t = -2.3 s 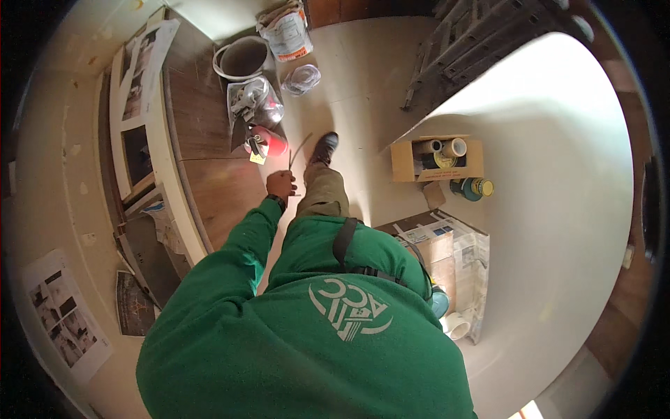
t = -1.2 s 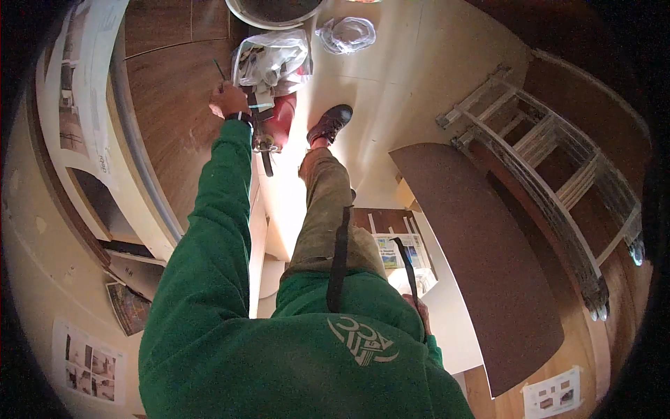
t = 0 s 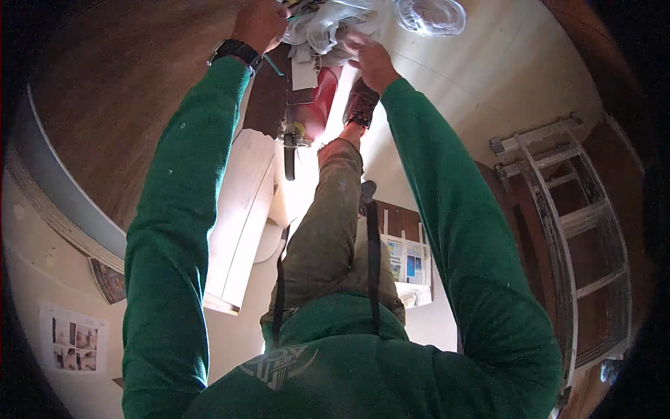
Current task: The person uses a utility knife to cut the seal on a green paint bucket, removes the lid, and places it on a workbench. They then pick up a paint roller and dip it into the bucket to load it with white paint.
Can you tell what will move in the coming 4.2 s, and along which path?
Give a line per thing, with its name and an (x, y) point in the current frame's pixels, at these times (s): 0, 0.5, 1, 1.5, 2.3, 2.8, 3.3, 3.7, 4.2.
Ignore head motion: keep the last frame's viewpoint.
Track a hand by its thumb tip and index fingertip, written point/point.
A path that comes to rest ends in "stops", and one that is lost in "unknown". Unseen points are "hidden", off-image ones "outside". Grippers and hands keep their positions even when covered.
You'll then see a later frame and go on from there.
thin green plastic seal strip: (271, 64) (290, 53) (310, 42) (323, 53) (315, 32) hidden hidden hidden hidden
left hand: (275, 23)/(277, 18) (319, 27)/(315, 24) (313, 66)/(302, 73) (302, 34)/(308, 41) (301, 82)/(295, 91) (295, 164)/(292, 165) (294, 206)/(281, 198) (313, 222)/(316, 200) (423, 216)/(420, 198)
right hand: (349, 50)/(340, 39) (378, 77)/(366, 73) (376, 72)/(370, 70) (380, 76)/(375, 75) (385, 80)/(378, 74) (376, 93)/(379, 76) (374, 243)/(376, 235) (355, 296)/(353, 289) (333, 296)/(328, 285)

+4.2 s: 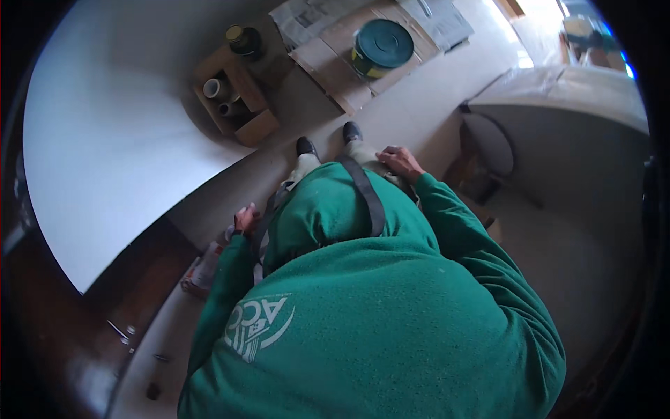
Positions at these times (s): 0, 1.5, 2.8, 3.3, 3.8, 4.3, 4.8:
green paint bucket lid with white underside: (385, 43) (388, 49) (378, 65) (383, 59) (386, 52) (390, 49) (388, 46)
left hand: (253, 204)/(255, 207) (372, 68)/(370, 24) (354, 78)/(353, 47) (358, 72)/(362, 41) (362, 66)/(367, 33) (369, 70)/(371, 33) (370, 70)/(372, 33)
right hand: (378, 155)/(381, 159) (397, 60)/(408, 59) (384, 66)/(398, 73) (385, 66)/(402, 72) (390, 61)/(408, 68) (395, 61)/(410, 64) (395, 60)/(410, 61)

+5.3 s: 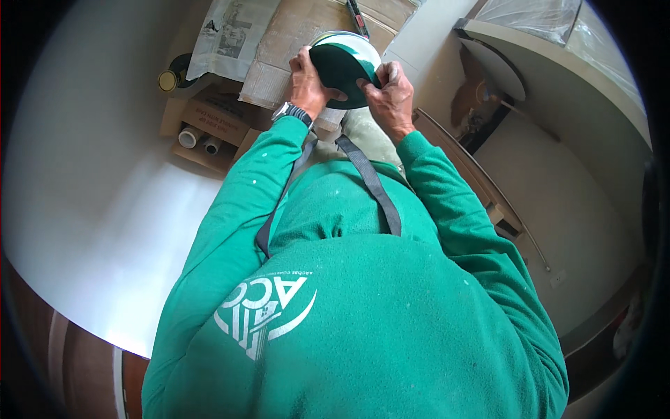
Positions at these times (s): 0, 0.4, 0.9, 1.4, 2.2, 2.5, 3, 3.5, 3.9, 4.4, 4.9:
green paint bucket lid with white underside: (341, 74) (325, 73) (322, 81) (329, 96) (259, 63) (266, 43) (253, 71) (239, 65) (250, 51) (246, 88) (252, 130)
left hand: (343, 95)/(308, 48) (326, 91)/(286, 54) (302, 75)/(280, 59) (283, 86)/(293, 86) (228, 91)/(233, 85) (232, 79)/(235, 72) (233, 115)/(233, 105) (217, 100)/(222, 91) (223, 77)/(228, 72) (225, 108)/(229, 104) (235, 153)/(237, 148)
right hand: (364, 84)/(381, 79) (353, 88)/(367, 78) (353, 106)/(357, 92) (346, 129)/(344, 122) (429, 179)/(425, 170) (435, 132)/(433, 125) (450, 129)/(447, 125) (442, 135)/(439, 131) (423, 186)/(423, 180) (416, 198)/(417, 193) (446, 213)/(448, 207)

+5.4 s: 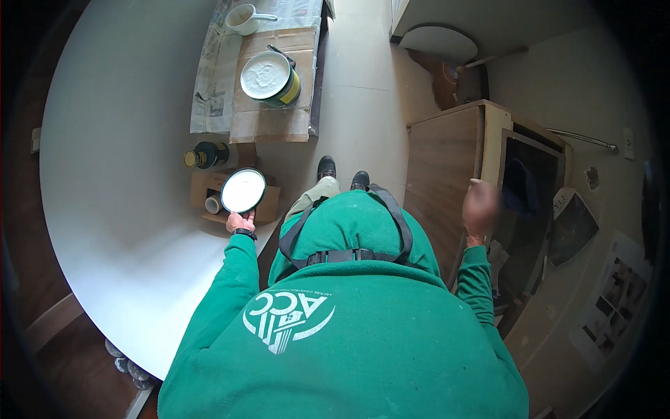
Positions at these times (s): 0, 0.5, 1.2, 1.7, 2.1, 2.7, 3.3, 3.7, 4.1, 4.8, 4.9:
green paint bucket lid with white underside: (243, 192) (234, 171) (227, 164) (257, 153) (256, 161) (251, 164) (251, 164) (252, 164) (256, 183) stops
left hand: (230, 210)/(234, 207) (219, 187)/(225, 184) (217, 182)/(219, 177) (240, 173)/(244, 171) (240, 179)/(243, 176) (234, 182)/(236, 178) (236, 182)/(239, 179) (239, 183)/(243, 182) (245, 202)/(249, 200) stops
right hand: (473, 188)/(473, 182) (462, 182)/(467, 172) (464, 172)/(478, 153) (468, 173)/(481, 155) (468, 172)/(480, 154) (466, 173)/(477, 157) (468, 172)/(479, 156) (468, 172)/(478, 155) stops

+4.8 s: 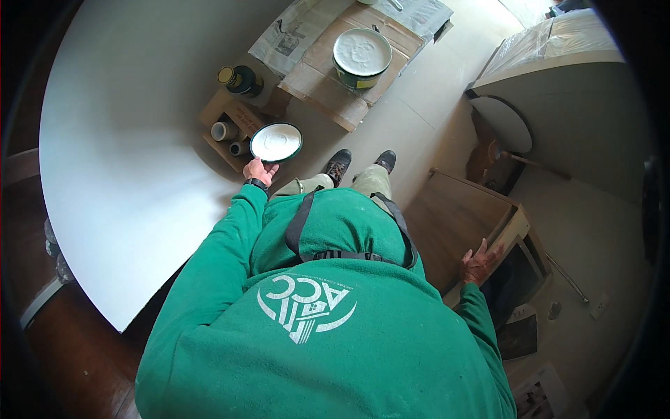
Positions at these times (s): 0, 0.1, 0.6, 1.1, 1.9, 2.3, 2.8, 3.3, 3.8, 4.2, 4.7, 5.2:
green paint bucket lid with white underside: (276, 142) (277, 142) (280, 133) (279, 121) (274, 119) (275, 109) (274, 118) (284, 59) (361, 35) (371, 41) (322, 48) (289, 57)
left hand: (256, 155)/(260, 155) (256, 154)/(260, 153) (257, 145)/(262, 140) (260, 133)/(261, 129) (252, 129)/(255, 129) (252, 123)/(257, 121) (252, 130)/(257, 129) (256, 82)/(263, 79) (292, 47)/(304, 42) (294, 48)/(304, 37) (264, 59)/(274, 59) (244, 73)/(246, 70)

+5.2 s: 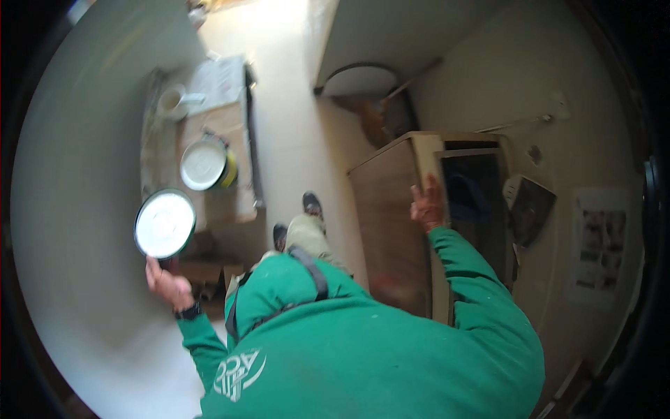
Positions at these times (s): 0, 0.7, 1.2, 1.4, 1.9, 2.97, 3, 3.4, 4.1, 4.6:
green paint bucket lid with white underside: (165, 223) (179, 173) (181, 157) (181, 152) (151, 186) (115, 301) (110, 302) (41, 224) hidden hidden
left hand: (152, 259)/(153, 253) (152, 206)/(158, 199) (158, 195)/(165, 189) (161, 196)/(167, 188) (152, 236)/(154, 227) (133, 358)/(133, 343) (123, 360)/(123, 342) (60, 344)/(61, 314) unknown
right hand: (416, 204)/(415, 187) (411, 205)/(412, 187) (415, 217)/(421, 193) (415, 216)/(423, 191) (341, 183)/(333, 170) (342, 171)/(339, 169) (350, 169)/(347, 168) (436, 157)/(431, 155) (406, 138)/(400, 136) outside

